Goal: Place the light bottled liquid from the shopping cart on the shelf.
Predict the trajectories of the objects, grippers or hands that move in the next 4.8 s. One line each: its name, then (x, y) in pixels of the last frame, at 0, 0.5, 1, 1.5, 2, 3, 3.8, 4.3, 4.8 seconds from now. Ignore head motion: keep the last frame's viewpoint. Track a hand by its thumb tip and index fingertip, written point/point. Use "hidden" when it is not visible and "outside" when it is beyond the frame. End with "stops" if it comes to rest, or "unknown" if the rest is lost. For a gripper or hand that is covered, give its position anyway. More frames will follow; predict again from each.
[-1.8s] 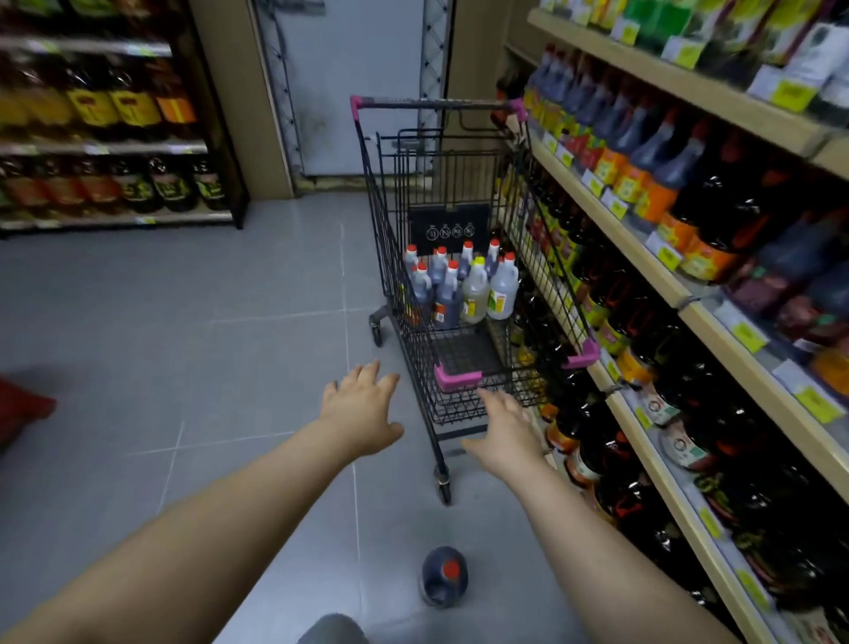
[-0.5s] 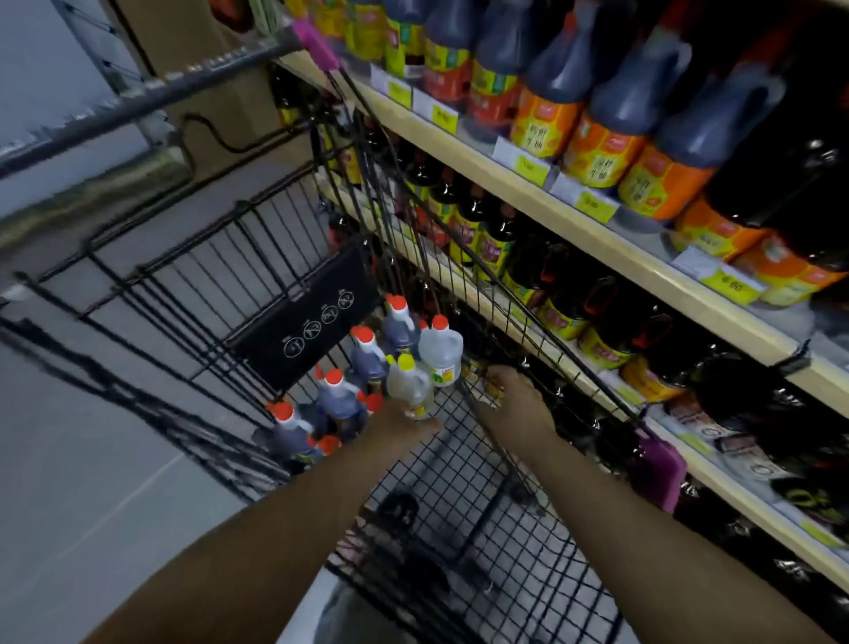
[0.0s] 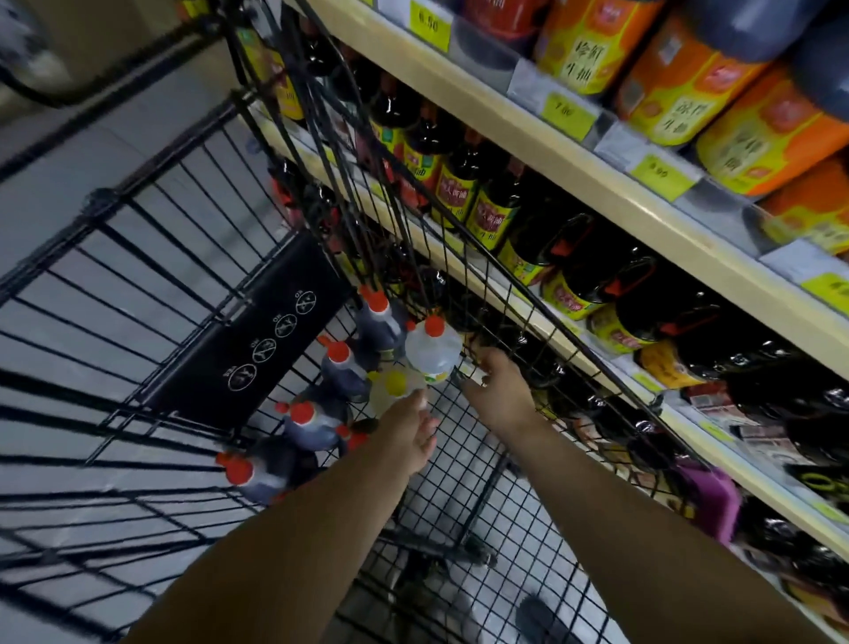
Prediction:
pale liquid jug with yellow cap: (395, 393) (418, 378) (529, 422) outside outside outside outside outside outside
clear liquid jug with red cap: (432, 349) (448, 350) (588, 472) outside hidden hidden hidden hidden hidden
left hand: (426, 391)/(433, 400) (423, 380)/(433, 392) (571, 396)/(542, 427) outside unknown
right hand: (462, 377)/(477, 347) (454, 358)/(466, 363) (629, 447)/(644, 489) outside unknown

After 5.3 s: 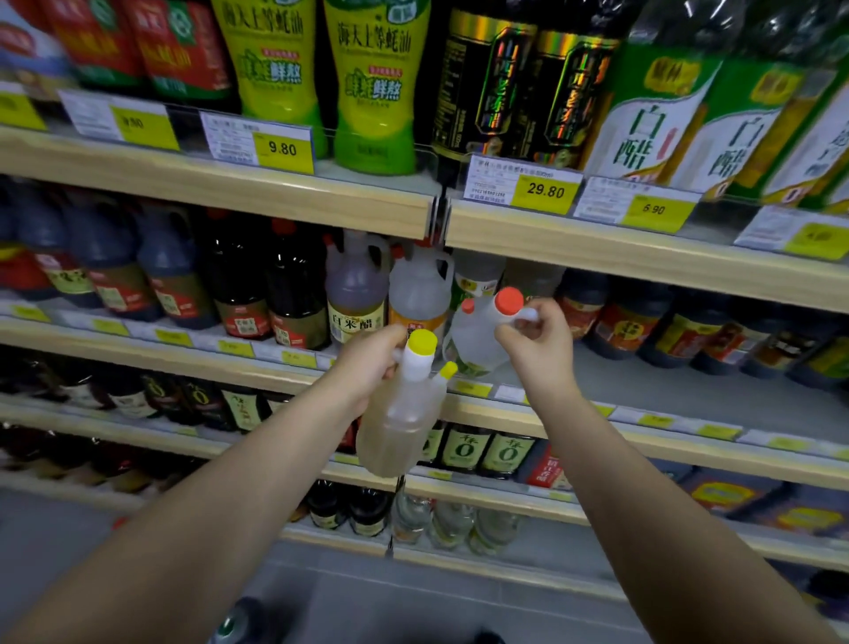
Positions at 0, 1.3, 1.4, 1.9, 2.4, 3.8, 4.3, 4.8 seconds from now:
pale liquid jug with yellow cap: (402, 409) (463, 394) (477, 401) (549, 396) (575, 337) (549, 327) (547, 323) (540, 336)
clear liquid jug with red cap: (483, 333) (516, 325) (516, 325) (516, 325) (516, 325) (498, 307) (486, 311) (480, 319)
left hand: (406, 334)/(387, 345) (465, 329)/(481, 345) (483, 328)/(493, 343) (580, 339)/(586, 359) (473, 373)/(474, 378) (486, 344)/(443, 318) (473, 352)/(446, 329) (343, 345)/(307, 300)
right hand: (500, 332)/(520, 328) (526, 344)/(525, 341) (523, 371)/(528, 371) (485, 410)/(569, 400) (537, 374)/(595, 335) (520, 355)/(560, 330) (500, 366)/(569, 333) (363, 382)/(386, 315)

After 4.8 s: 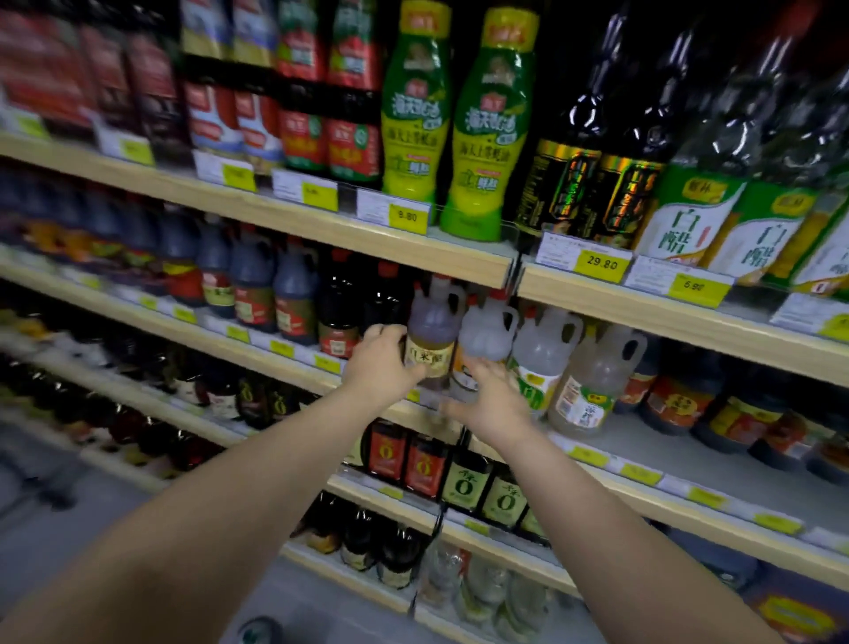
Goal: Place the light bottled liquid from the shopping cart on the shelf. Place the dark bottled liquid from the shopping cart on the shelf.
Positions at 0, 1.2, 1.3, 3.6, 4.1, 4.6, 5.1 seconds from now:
left hand: (427, 364)/(403, 326) outside outside unknown
right hand: (437, 398)/(462, 348) outside outside outside outside outside outside

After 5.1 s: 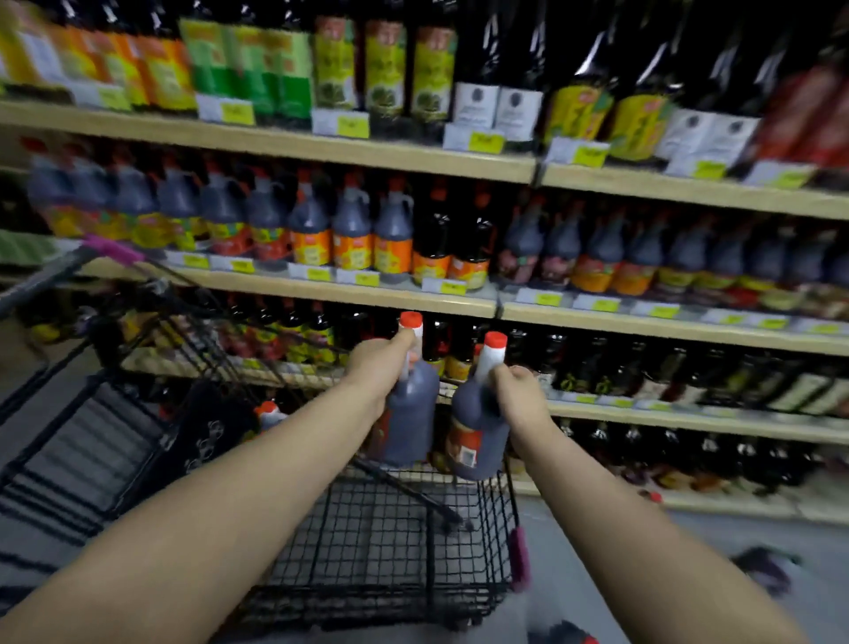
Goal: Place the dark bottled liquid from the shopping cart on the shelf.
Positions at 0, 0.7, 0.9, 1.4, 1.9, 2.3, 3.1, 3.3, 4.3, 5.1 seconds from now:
dark jug with red cap and orange-red label: (479, 414) outside outside outside outside outside outside outside outside outside
dark jug with red cap and red-yellow label: (406, 398) (810, 515) outside outside outside outside outside outside outside outside
left hand: (407, 331)/(417, 359) (809, 431)/(815, 463) outside outside outside outside outside outside outside outside
right hand: (496, 372)/(506, 386) outside outside outside outside outside outside outside outside outside

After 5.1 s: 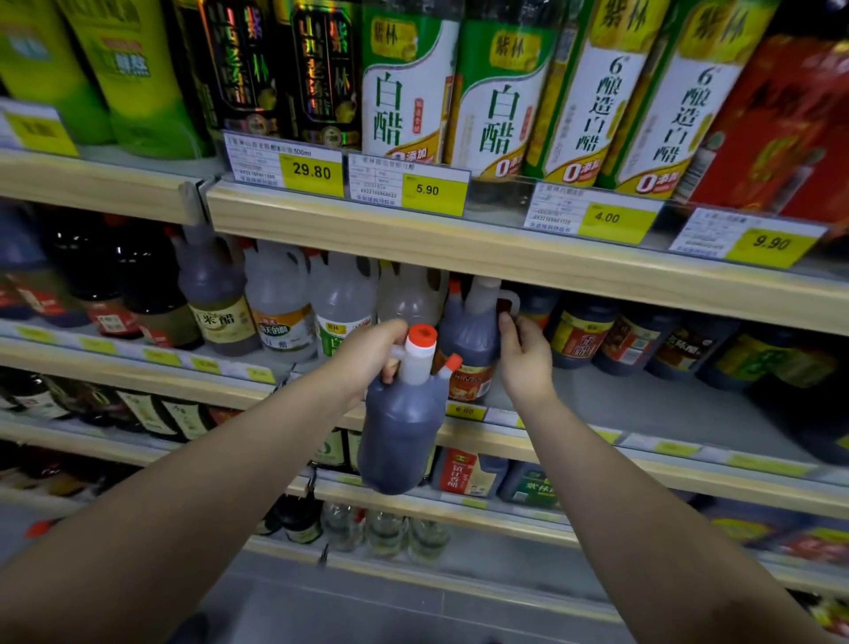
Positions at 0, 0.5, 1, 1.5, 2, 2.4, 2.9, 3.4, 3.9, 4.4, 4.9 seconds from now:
dark jug with red cap and red-yellow label: (402, 416) (461, 410) (543, 407) (569, 372) (548, 352) (541, 356) (542, 354) (541, 353) (540, 342) (540, 342) hidden
left hand: (405, 332)/(396, 359) (468, 335)/(487, 356) (573, 362)/(584, 384) (458, 395)/(463, 412) (447, 404)/(435, 394) (466, 388)/(451, 389) (465, 395)/(483, 331) (459, 399)/(480, 334) (424, 408)/(421, 340) (162, 639)/(111, 524) unknown
right hand: (502, 316)/(494, 324) (519, 391)/(515, 415) (483, 422)/(574, 419) (539, 416)/(606, 371) (520, 387)/(561, 350) (526, 388)/(556, 347) (518, 384)/(582, 345) (517, 380)/(582, 336) (481, 421)/(520, 347) (265, 607)/(255, 463) outside

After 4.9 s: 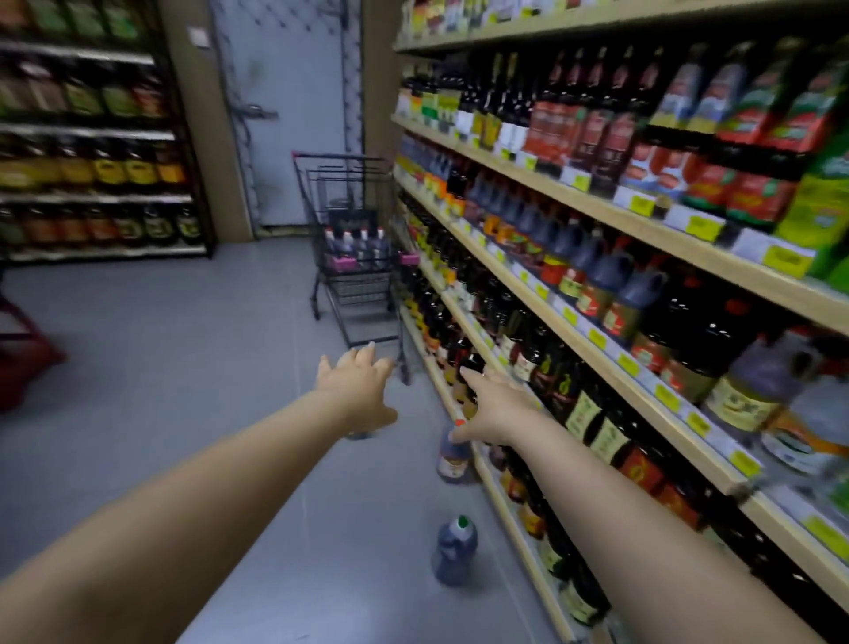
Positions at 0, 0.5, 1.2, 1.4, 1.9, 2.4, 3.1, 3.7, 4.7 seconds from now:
dark jug with red cap and white neck: (363, 250) (363, 250) (363, 250) (363, 250) (363, 250) (363, 250) (363, 250) (370, 245) (359, 199)
dark jug with red cap and yellow label: (379, 248) (379, 248) (379, 248) (379, 248) (379, 248) (379, 248) (379, 248) (379, 248) (373, 215)
left hand: (398, 408)/(393, 354) (297, 318)/(290, 269) (283, 239)/(275, 211) (278, 223)/(274, 197) (303, 205)/(306, 185) (325, 203)/(329, 191) (358, 225)/(356, 227) (373, 238)/(372, 238) (368, 182)/(360, 186)
right hand: (448, 434)/(461, 360) (347, 330)/(362, 279) (315, 249)/(325, 221) (309, 236)/(321, 211) (325, 214)/(339, 195) (342, 211)/(356, 201) (372, 218)/(384, 220) (383, 235)/(388, 239) (380, 200)/(374, 204)

